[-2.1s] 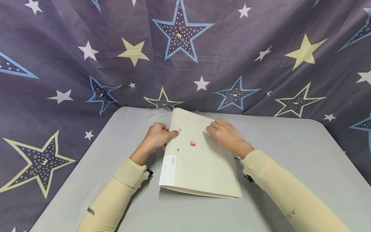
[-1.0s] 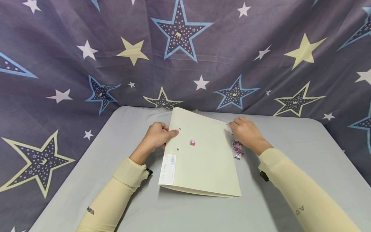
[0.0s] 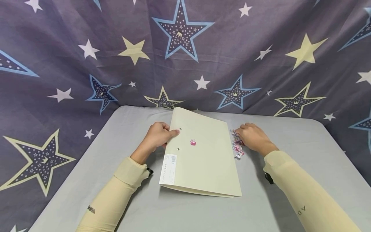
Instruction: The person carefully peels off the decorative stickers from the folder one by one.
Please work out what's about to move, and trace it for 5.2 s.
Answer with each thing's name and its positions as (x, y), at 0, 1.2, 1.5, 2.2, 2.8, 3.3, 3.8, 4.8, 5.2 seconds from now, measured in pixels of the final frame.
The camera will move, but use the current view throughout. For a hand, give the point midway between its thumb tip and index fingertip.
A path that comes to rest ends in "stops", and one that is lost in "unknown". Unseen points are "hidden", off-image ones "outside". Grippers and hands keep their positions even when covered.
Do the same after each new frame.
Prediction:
right hand: (233, 134) (214, 133) (208, 134) (196, 139) (189, 142) stops

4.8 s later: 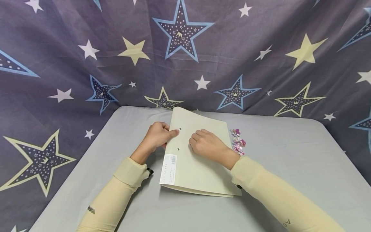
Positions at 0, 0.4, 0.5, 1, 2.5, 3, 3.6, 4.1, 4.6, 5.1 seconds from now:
right hand: (190, 141) (189, 141) (189, 141) (191, 140) (197, 138) (209, 134) (223, 133) (232, 134) (233, 136) (237, 136)

